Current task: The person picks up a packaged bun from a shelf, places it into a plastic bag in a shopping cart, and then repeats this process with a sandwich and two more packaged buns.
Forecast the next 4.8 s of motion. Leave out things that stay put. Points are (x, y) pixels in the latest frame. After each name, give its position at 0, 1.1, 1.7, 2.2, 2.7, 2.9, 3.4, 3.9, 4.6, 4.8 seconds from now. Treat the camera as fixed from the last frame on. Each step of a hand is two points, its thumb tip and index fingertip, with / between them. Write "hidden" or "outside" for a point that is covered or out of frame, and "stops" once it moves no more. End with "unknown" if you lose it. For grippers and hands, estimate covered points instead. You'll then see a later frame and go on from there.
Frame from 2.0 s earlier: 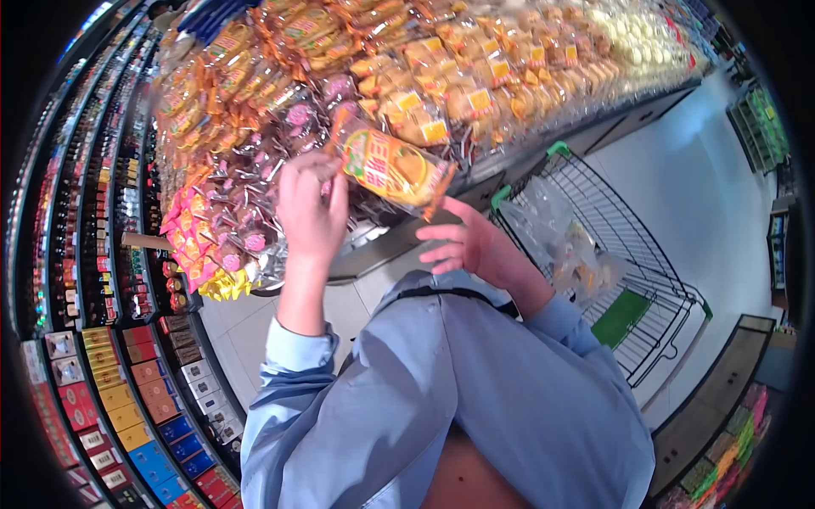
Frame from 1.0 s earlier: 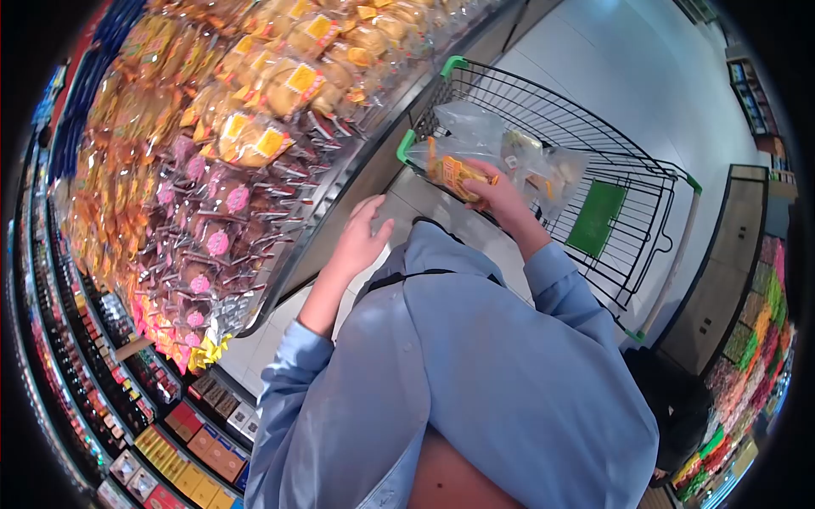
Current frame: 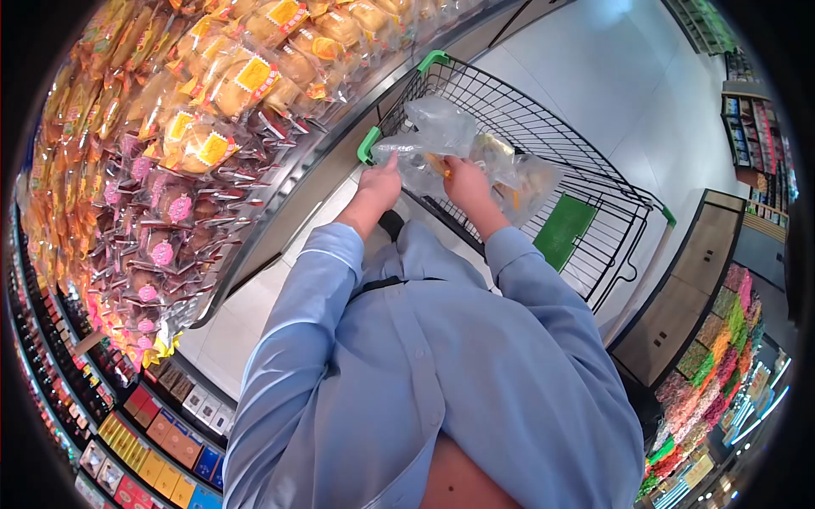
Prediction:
orange packaged sandwich bun: (436, 164) (387, 159) stops
chocolate cake with pink label: hidden (152, 314) (152, 314) (152, 314) (154, 310) (151, 323) (214, 305) (225, 262) (267, 259) (262, 267)
chocolate cake with pink label: hidden hidden (128, 327) (128, 327) (128, 327) (128, 327) (128, 327) (128, 327) (128, 327) (149, 310)
clear plastic bag of assorted pastries: (436, 164) (449, 178) stops
left hand: (385, 191)/(389, 180) (357, 214)/(357, 187) (216, 307)/(214, 293) (147, 351)/(140, 359) (147, 337)/(135, 346) (141, 350)/(137, 354) (169, 373)/(168, 334) (207, 315)/(175, 297) (147, 314)/(125, 344) (152, 307)/(127, 340)
right hand: (450, 177)/(446, 162) (426, 171)/(428, 159) (264, 227)/(261, 227) (191, 359)/(170, 346) (181, 356)/(164, 343) (187, 349)/(173, 335) (185, 344)/(179, 323) (215, 312)/(209, 266) (217, 292)/(208, 283) (210, 302)/(203, 293)

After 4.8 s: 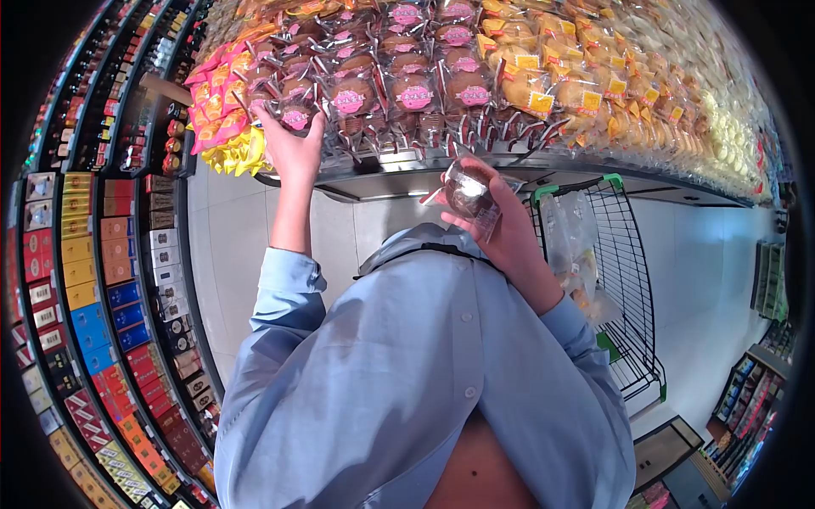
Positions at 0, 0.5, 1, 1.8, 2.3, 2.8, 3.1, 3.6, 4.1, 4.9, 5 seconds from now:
chocolate cake with pink label: (469, 195) (468, 194) (465, 194) (543, 231) (556, 258) (538, 237) (543, 227) hidden hidden hidden hidden
chocolate cake with pink label: (294, 116) (289, 131) (347, 167) (550, 228) (577, 254) (554, 235) (558, 228) hidden hidden hidden hidden
clear plastic bag of assorted pastries: (570, 261) (570, 261) (570, 261) (570, 261) (570, 261) (576, 239) (564, 235) (568, 236) (565, 250) stops
black wire shopping cart with green trim: (599, 280) (599, 280) (599, 280) (599, 280) (599, 280) (599, 280) (599, 280) (599, 280) (599, 280) (604, 309) (602, 310)
left hand: (321, 116)/(254, 109) (263, 152)/(273, 116) (283, 169)/(377, 129) (551, 260)/(569, 200) (572, 274)/(590, 241) (558, 242)/(573, 225) (548, 229)/(548, 209) (554, 225)/(552, 208) (537, 224)/(540, 215) (367, 255)/(363, 251) (371, 254)/(368, 249)
right hand: (499, 177)/(467, 163) (494, 175)/(460, 163) (482, 182)/(462, 167) (567, 231)/(572, 224) (590, 258)/(579, 249) (571, 237)/(569, 235) (565, 235)/(579, 237) (565, 255)/(583, 248) (554, 262)/(569, 253) (547, 278)/(550, 281) (548, 282)/(548, 287)

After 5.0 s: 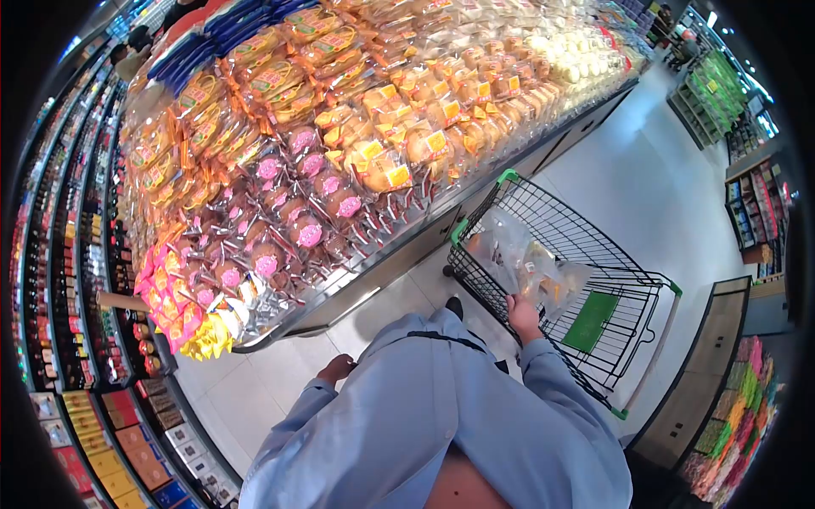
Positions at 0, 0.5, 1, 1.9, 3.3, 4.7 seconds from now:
clear plastic bag of assorted pastries: (507, 258) (507, 258) (507, 258) (507, 258) (569, 231) (588, 244)
black wire shopping cart with green trim: (556, 286) (557, 291) (571, 287) (602, 281) (609, 247) (609, 257)
left hand: (357, 367)/(353, 364) (367, 338)/(363, 333) (415, 317)/(410, 311) (517, 276)/(527, 253) (558, 218)/(550, 207) (579, 234)/(574, 227)
right hand: (507, 296)/(512, 299) (512, 305)/(515, 310) (523, 305)/(522, 307) (564, 296)/(564, 303) (578, 257)/(578, 261) (595, 276)/(595, 278)

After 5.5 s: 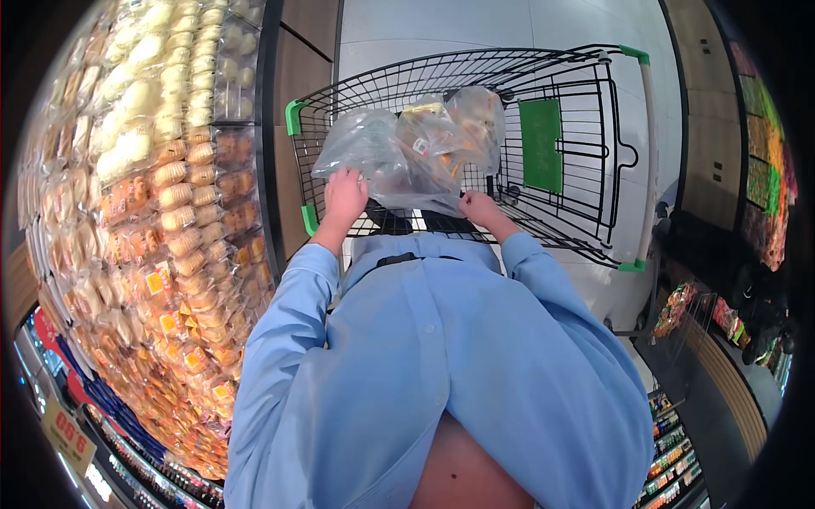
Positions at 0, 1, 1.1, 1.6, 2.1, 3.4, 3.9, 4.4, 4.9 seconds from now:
packaged white bun: hidden hidden hidden hidden hidden (163, 121) (310, 21) (411, 13) (372, 26)
clear plastic bag of assorted pastries: (429, 153) (431, 23) stops
clear plastic bag for white buns: (363, 150) (379, 178) (377, 172) (372, 142) (354, 78) (354, 78) (354, 78) (375, 28) (360, 19)
black wire shopping cart with green trim: (469, 150) (466, 150) (467, 145) (473, 116) (478, 81) (472, 25) stops
left hand: (364, 188)/(359, 170) (365, 181)/(361, 187) (367, 184)/(349, 172) (364, 160)/(351, 155) (290, 97)/(279, 85) (154, 135)/(157, 120) (317, 23)/outside (372, 46)/(363, 45) (352, 40)/(346, 37)
right hand: (458, 205)/(463, 204) (441, 226)/(447, 207) (444, 225)/(444, 204) (453, 185)/(448, 167) (448, 149)/(451, 133) (300, 55)/(296, 61) (304, 15)/(298, 32) (412, 3)/(405, 10) (368, 16)/(366, 24)

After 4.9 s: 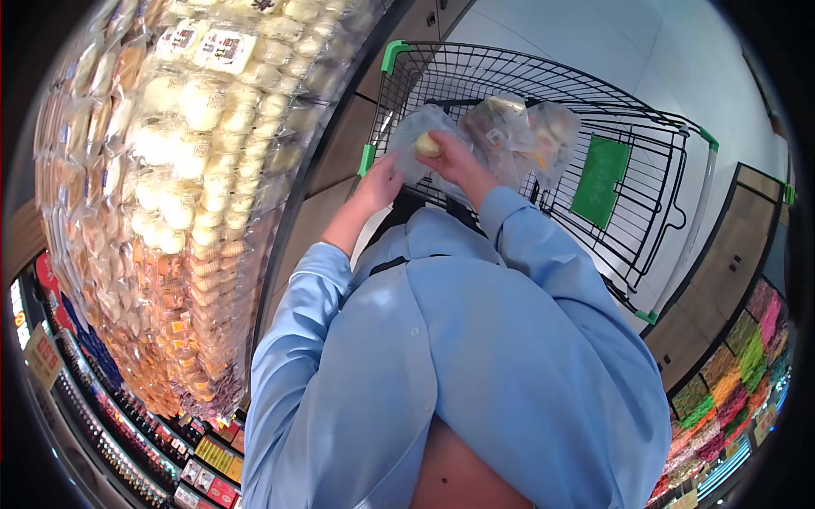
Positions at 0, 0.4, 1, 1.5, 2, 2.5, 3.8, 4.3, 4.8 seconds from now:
packaged white bun: hidden hidden hidden hidden (175, 210) (175, 210) (340, 166) (445, 142) (438, 143)
clear plastic bag for white buns: (419, 143) (410, 140) (403, 143) (424, 153) (397, 180) (397, 180) (397, 180) (427, 149) (424, 158)
left hand: (397, 172)/(396, 154) (389, 157)/(388, 143) (372, 156)/(369, 141) (400, 179)/(403, 172) (302, 180)/(293, 162) (192, 225)/(147, 220) (315, 198)/(304, 163) (396, 161)/(392, 142) (387, 175)/(389, 158)
right hand: (431, 132)/(426, 134) (409, 152)/(418, 144) (434, 151)/(447, 124) (449, 149)/(454, 131) (445, 140)/(438, 131) (329, 165)/(320, 162) (339, 154)/(324, 170) (448, 136)/(444, 133) (438, 155)/(438, 154)

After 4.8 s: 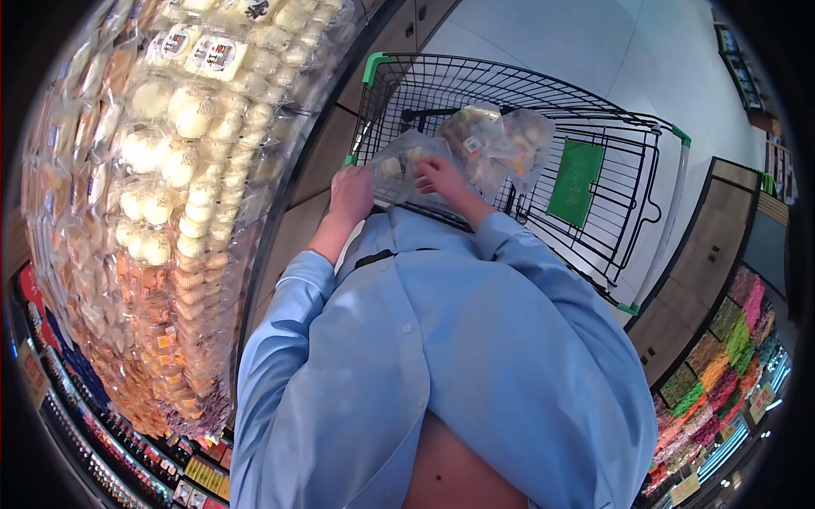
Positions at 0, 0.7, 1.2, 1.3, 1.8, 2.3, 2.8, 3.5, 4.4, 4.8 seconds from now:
clear plastic bag of assorted pastries: (475, 143) (475, 143) (485, 134) (483, 131) (447, 101) (437, 103) (422, 118) (475, 111) (480, 110) (492, 117)
clear plastic bag for white buns: (404, 169) (436, 158) stops
left hand: (369, 187)/(371, 170) (464, 190)/(473, 171) (480, 155)/(473, 138) (471, 136)/(464, 122) (414, 78)/(420, 71) (420, 86)/(410, 67) (400, 113)/(393, 101) (460, 100)/(440, 104) (474, 92)/(476, 92) (477, 122)/(479, 123)
right hand: (418, 166)/(417, 165) (518, 171)/(530, 173) (517, 139)/(514, 143) (515, 134)/(510, 139) (485, 109)/(477, 116) (472, 102)/(469, 108) (461, 123)/(462, 126) (480, 121)/(472, 122) (511, 95)/(514, 102) (518, 95)/(525, 94)

